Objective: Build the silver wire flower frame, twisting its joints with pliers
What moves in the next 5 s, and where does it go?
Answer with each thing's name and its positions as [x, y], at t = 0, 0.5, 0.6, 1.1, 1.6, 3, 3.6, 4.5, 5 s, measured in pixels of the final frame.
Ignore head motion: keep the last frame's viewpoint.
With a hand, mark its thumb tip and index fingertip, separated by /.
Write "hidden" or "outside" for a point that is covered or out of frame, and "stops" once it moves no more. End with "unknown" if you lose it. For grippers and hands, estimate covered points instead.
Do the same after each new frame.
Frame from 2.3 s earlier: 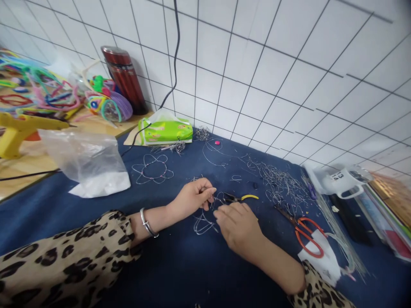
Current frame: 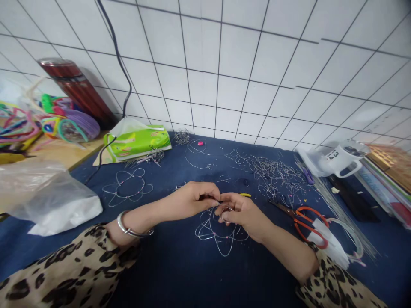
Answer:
silver wire flower frame: [222, 228] [225, 221] [227, 220] [228, 217] [220, 223] [216, 220] [208, 206] [206, 204] [207, 208]
yellow-handled pliers: [243, 196] [243, 196] [243, 196] [243, 196] [243, 196] [243, 196] [235, 204] [240, 196] [238, 197]
left hand: [216, 202]/[220, 204] [215, 214]/[221, 210] [217, 220]/[221, 210] [220, 206]/[222, 207] [219, 198]/[218, 202] [219, 198]/[216, 201] [213, 184]/[211, 187] [211, 181]/[209, 186] [213, 185]/[212, 189]
right hand: [224, 217]/[218, 200] [228, 207]/[223, 194] [229, 204]/[223, 194] [230, 205]/[224, 192] [224, 212]/[222, 214] [224, 210]/[223, 216] [244, 198]/[241, 194] [244, 205]/[244, 202] [235, 204]/[238, 197]

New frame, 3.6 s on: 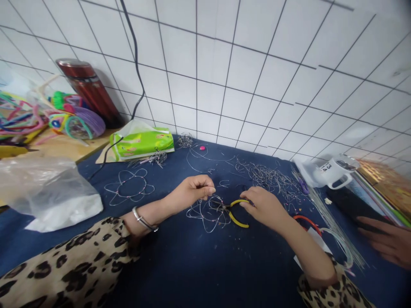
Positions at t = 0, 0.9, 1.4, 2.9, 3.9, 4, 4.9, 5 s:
silver wire flower frame: [209, 210] [208, 208] [209, 212] [212, 220] [212, 221] [211, 222] [207, 220] [208, 220]
yellow-handled pliers: [232, 210] [237, 202] [234, 203] [234, 206] stops
left hand: [215, 190]/[212, 192] [214, 186]/[212, 191] [216, 190]/[214, 194] [219, 193]/[218, 198] [219, 195]/[218, 200] stops
right hand: [243, 204]/[240, 200] [243, 211]/[243, 208] [236, 209]/[238, 203] [235, 211]/[237, 213] stops

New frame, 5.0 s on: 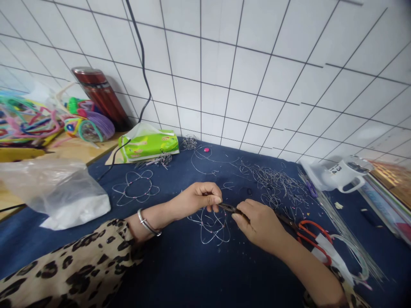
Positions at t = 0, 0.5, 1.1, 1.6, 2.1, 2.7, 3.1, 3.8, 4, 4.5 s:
silver wire flower frame: [211, 222] [212, 216] [217, 237] [215, 232] [216, 236] [216, 230] [216, 233] [212, 237] [213, 237] [214, 234]
yellow-handled pliers: [236, 210] [240, 204] [245, 204] stops
left hand: [223, 199]/[220, 203] [218, 191]/[214, 197] [215, 209]/[213, 215] [212, 205]/[211, 214] [212, 204]/[214, 212] [214, 204]/[214, 211] [213, 205]/[213, 212] [215, 210]/[215, 217] [215, 208]/[216, 216] [212, 208]/[213, 217]
right hand: [237, 214]/[242, 219] [240, 208]/[241, 203] [229, 219]/[223, 219] [231, 212]/[227, 212] [231, 215]/[228, 213] [232, 213]/[231, 206] [230, 214]/[228, 207] [227, 219]/[223, 211] [227, 217]/[224, 210] [229, 215]/[226, 209]

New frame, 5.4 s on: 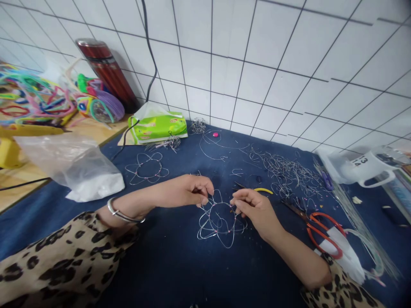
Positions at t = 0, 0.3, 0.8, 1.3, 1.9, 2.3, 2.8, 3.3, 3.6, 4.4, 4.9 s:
silver wire flower frame: [222, 218] [221, 219] [221, 220] [220, 221] [218, 221] [213, 220] [194, 208] [181, 196] [190, 200] [218, 211] [218, 211]
left hand: [207, 200]/[213, 197] [208, 200]/[213, 196] [213, 199]/[216, 198] [219, 200]/[218, 200] [219, 197]/[218, 201] [217, 195]/[216, 200] [198, 183]/[199, 185] [181, 172]/[185, 172] [190, 177]/[192, 178] [213, 189]/[213, 191] [213, 197]/[216, 198]
right hand: [238, 201]/[234, 196] [237, 202]/[233, 197] [237, 202]/[233, 198] [238, 202]/[232, 197] [237, 203]/[233, 197] [237, 203]/[232, 197] [233, 206]/[229, 203] [224, 219]/[220, 216] [212, 225]/[214, 221] [257, 233]/[247, 229] [250, 210]/[244, 210]

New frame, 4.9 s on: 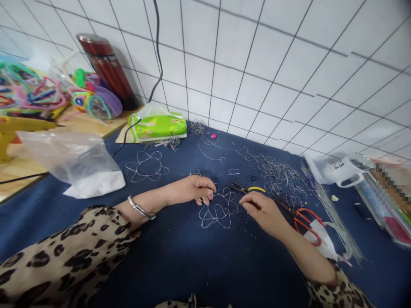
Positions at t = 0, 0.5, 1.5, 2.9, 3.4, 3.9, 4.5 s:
left hand: [214, 194]/[216, 195] [212, 190]/[215, 189] [201, 255]/[214, 233] [193, 222]/[203, 217] unknown

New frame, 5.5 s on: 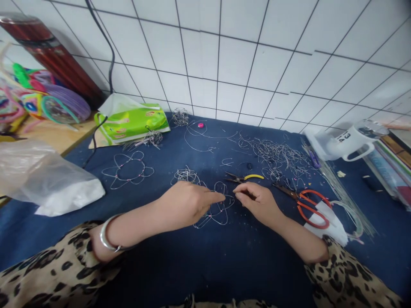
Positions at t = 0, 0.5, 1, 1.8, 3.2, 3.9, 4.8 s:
left hand: [209, 200]/[225, 197] [199, 205]/[212, 206] [177, 282]/[187, 274] [182, 283]/[195, 269] [185, 262]/[189, 256] [178, 247]/[186, 243] [187, 224]/[184, 228]
right hand: [241, 194]/[234, 193] [240, 194]/[235, 193] [230, 232]/[221, 229] [230, 230]/[222, 228] [221, 243]/[214, 240] stops

